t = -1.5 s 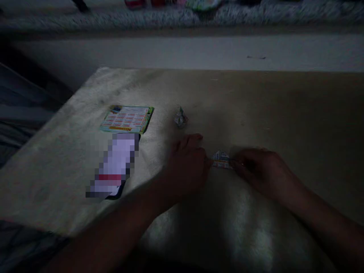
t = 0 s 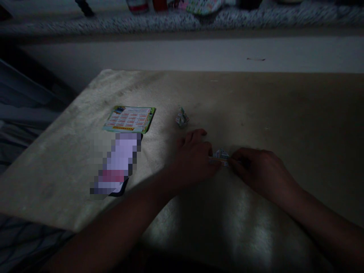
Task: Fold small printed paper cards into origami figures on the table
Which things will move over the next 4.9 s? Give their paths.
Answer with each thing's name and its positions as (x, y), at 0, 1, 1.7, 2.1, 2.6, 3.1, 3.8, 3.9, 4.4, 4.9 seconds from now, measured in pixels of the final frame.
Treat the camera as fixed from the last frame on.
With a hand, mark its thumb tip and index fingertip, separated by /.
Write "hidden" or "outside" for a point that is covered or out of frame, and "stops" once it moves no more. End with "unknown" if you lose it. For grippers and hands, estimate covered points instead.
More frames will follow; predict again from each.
partly folded printed paper card: (221, 158) (224, 158) (230, 153) (229, 152) (234, 154) (243, 148) (249, 145) (248, 144) (247, 148) (242, 152)
left hand: (220, 163)/(211, 158) (220, 163)/(218, 158) (234, 165)/(229, 157) (234, 164)/(230, 153) (234, 171)/(228, 148) (228, 159)/(213, 138) (226, 152)/(222, 143) (226, 152)/(224, 145) (231, 155)/(226, 160) (229, 162)/(221, 173)
right hand: (232, 162)/(232, 164) (227, 162)/(232, 162) (232, 160)/(249, 153) (245, 153)/(253, 140) (235, 166)/(250, 144) (244, 155)/(267, 143) (246, 152)/(274, 149) (245, 152)/(273, 150) (243, 156)/(270, 153) (240, 159)/(262, 149)

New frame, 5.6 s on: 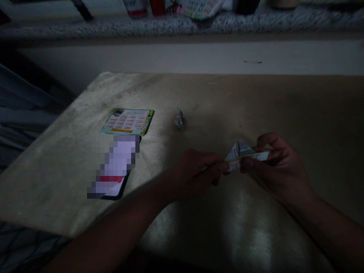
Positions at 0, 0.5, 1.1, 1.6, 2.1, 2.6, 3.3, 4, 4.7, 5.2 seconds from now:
partly folded printed paper card: (241, 154) (241, 152) (234, 151) (236, 164) (228, 173) (232, 179) (230, 184) (230, 159) (233, 155) (233, 155)
left hand: (229, 167)/(224, 181) (226, 162)/(222, 177) (228, 161)/(230, 169) (221, 167)/(236, 160) (219, 177)/(234, 166) (235, 180)/(227, 181) (236, 184)/(226, 187) (231, 161)/(223, 166) (236, 169)/(230, 182) (238, 173)/(229, 182)
right hand: (243, 162)/(259, 151) (240, 164)/(260, 148) (248, 155)/(247, 158) (260, 159)/(260, 164) (241, 174)/(249, 169) (236, 166)/(238, 147) (234, 173)/(237, 174) (234, 171)/(245, 188) (231, 174)/(244, 190) (235, 173)/(247, 191)

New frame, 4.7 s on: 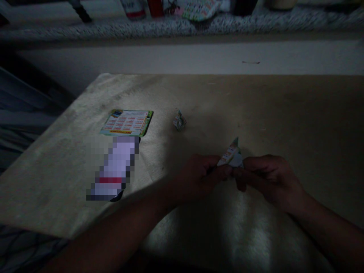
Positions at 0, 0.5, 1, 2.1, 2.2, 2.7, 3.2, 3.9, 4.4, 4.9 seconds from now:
partly folded printed paper card: (232, 155) (231, 155) (224, 174) (230, 170) (232, 171) (233, 172) (237, 165) (238, 168) (243, 169) (239, 163)
left hand: (235, 170)/(229, 182) (237, 173)/(228, 183) (231, 163)/(218, 173) (229, 160)/(238, 159) (232, 164)/(239, 159) (234, 169)/(238, 161) (232, 173)/(244, 158) (225, 154)/(228, 154) (228, 156)/(228, 159) (225, 153)/(222, 159)
right hand: (230, 174)/(243, 191) (233, 173)/(246, 191) (231, 173)/(238, 190) (233, 162)/(231, 165) (233, 163)/(231, 167) (230, 178)/(233, 173) (237, 171)/(221, 155) (242, 167)/(239, 166) (243, 166)/(247, 166) (244, 179)/(235, 179)

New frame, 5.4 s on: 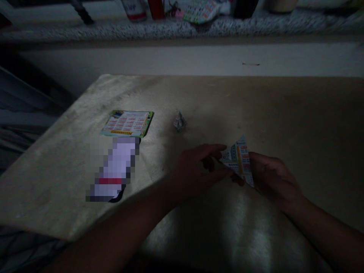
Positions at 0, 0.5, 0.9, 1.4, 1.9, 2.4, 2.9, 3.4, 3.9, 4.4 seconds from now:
partly folded printed paper card: (239, 160) (240, 162) (239, 163) (234, 163) (235, 164) (234, 167) (235, 167) (236, 159) (233, 167) (233, 171)
left hand: (231, 173)/(227, 150) (235, 176)/(235, 166) (230, 178)/(228, 151) (222, 173)/(228, 168) (224, 176)/(230, 171) (227, 180)/(235, 176) (229, 175)/(233, 172) (227, 164)/(224, 150) (232, 172)/(229, 150) (238, 170)/(237, 163)
right hand: (253, 164)/(234, 167) (258, 186)/(234, 185) (231, 180)/(234, 175) (233, 178)/(229, 166) (238, 180)/(231, 174) (244, 181)/(237, 181) (245, 176)/(240, 180) (244, 163)/(246, 162) (241, 172)/(244, 174) (240, 175)/(241, 175)

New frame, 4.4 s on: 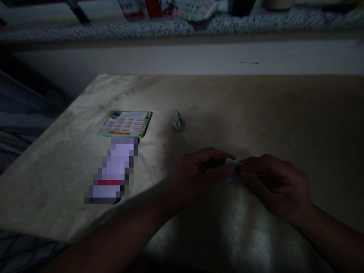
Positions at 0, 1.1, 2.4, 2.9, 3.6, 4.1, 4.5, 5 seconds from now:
partly folded printed paper card: (232, 171) (227, 173) (227, 174) (227, 176) (227, 177) (228, 174) (228, 173) (225, 177)
left hand: (237, 170)/(236, 163) (235, 167)/(231, 169) (231, 164)/(231, 165) (232, 168)/(230, 169) (232, 170)/(230, 170) (231, 168)/(228, 171) (226, 165)/(226, 167) (225, 173)/(212, 177)
right hand: (239, 175)/(240, 174) (232, 170)/(235, 175) (238, 170)/(233, 166) (230, 168)/(233, 173) (233, 169)/(233, 175) (231, 168)/(232, 173) (228, 168)/(231, 172) (231, 176)/(233, 183)

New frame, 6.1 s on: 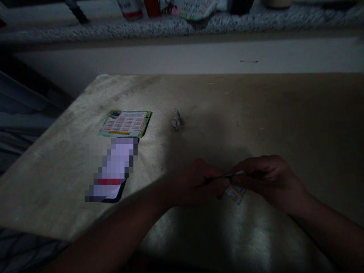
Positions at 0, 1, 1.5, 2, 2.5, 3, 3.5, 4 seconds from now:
partly folded printed paper card: (235, 189) (229, 167) (228, 157) (228, 158) (225, 155) (231, 156) (238, 161) (230, 158)
left hand: (231, 185)/(217, 200) (227, 181)/(221, 192) (229, 167)/(224, 183) (229, 165)/(223, 182) (228, 163)/(221, 181) (233, 166)/(228, 187) (239, 175)/(235, 194) (224, 170)/(211, 186)
right hand: (229, 180)/(229, 183) (227, 181)/(234, 180) (234, 168)/(233, 167) (237, 166)/(240, 167) (234, 166)/(232, 164) (232, 171)/(234, 183) (229, 182)/(232, 183) (237, 170)/(245, 185)

